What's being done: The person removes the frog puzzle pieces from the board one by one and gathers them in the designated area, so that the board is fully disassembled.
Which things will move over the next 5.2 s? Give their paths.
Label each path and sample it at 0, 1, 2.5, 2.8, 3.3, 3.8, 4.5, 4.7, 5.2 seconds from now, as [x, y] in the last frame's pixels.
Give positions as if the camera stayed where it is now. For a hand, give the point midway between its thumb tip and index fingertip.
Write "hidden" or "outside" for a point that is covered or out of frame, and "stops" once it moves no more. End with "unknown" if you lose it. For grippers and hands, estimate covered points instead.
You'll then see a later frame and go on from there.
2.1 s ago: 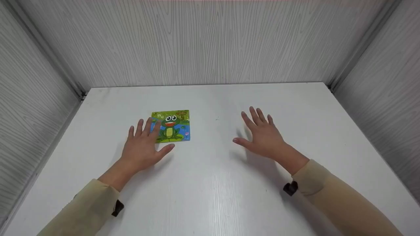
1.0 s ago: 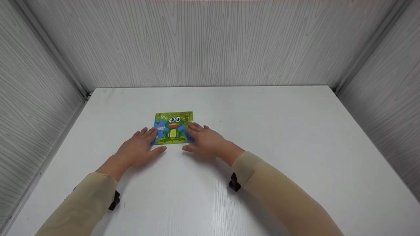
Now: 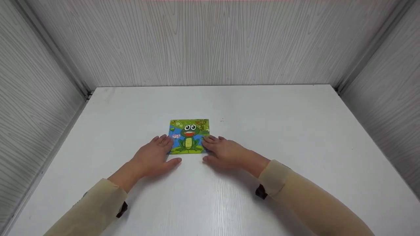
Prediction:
frog puzzle board: [189, 136] [215, 154] [225, 165] stops
green and blue puzzle piece: [178, 127] [178, 127] [178, 127] [178, 127] [178, 127] [178, 127] [211, 150] stops
left hand: [174, 147] [199, 167] [208, 178] [208, 174] stops
right hand: [200, 147] [229, 167] [241, 181] [241, 181] [235, 166] [214, 144] [205, 150] stops

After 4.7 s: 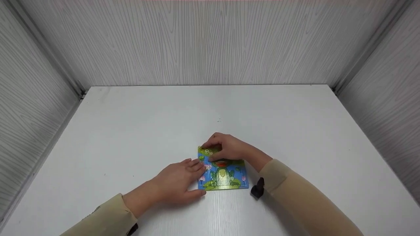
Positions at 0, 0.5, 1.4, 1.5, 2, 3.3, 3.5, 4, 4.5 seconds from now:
green and blue puzzle piece: [208, 154] [208, 153] [210, 153] [210, 153] [212, 152] [209, 152] [209, 152] [208, 151] [211, 140]
right hand: [202, 151] [202, 152] [202, 152] [202, 152] [202, 151] [206, 148] [204, 151] [203, 149] [209, 134]

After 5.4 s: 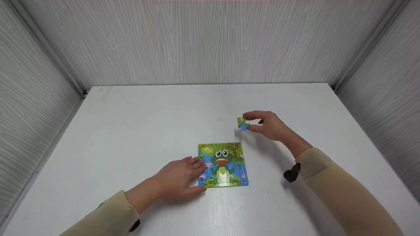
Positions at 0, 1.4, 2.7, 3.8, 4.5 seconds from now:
right hand: [242, 119] [245, 124] [226, 131] [214, 146] [213, 149]

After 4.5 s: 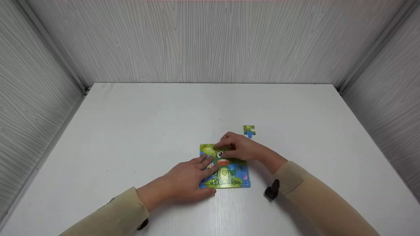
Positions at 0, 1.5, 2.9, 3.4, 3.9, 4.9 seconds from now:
frog eyes puzzle piece: [222, 153] [223, 152] [221, 151] [221, 149] [220, 146] [250, 125]
right hand: [215, 149] [214, 149] [216, 146] [216, 145] [217, 141] [248, 121]

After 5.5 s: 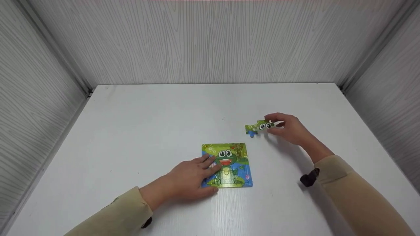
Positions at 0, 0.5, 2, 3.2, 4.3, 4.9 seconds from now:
right hand: [263, 121] [268, 124] [268, 125] [235, 144] [232, 153] [232, 154]

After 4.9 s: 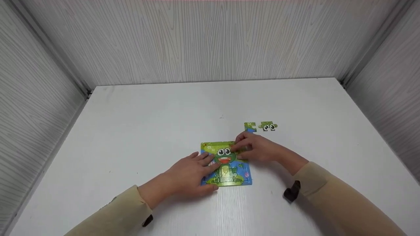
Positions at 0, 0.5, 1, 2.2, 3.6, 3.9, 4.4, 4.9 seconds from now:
left hand: [217, 171] [225, 169] unknown
right hand: [231, 152] [232, 152] [232, 152] [232, 152] [233, 143] stops

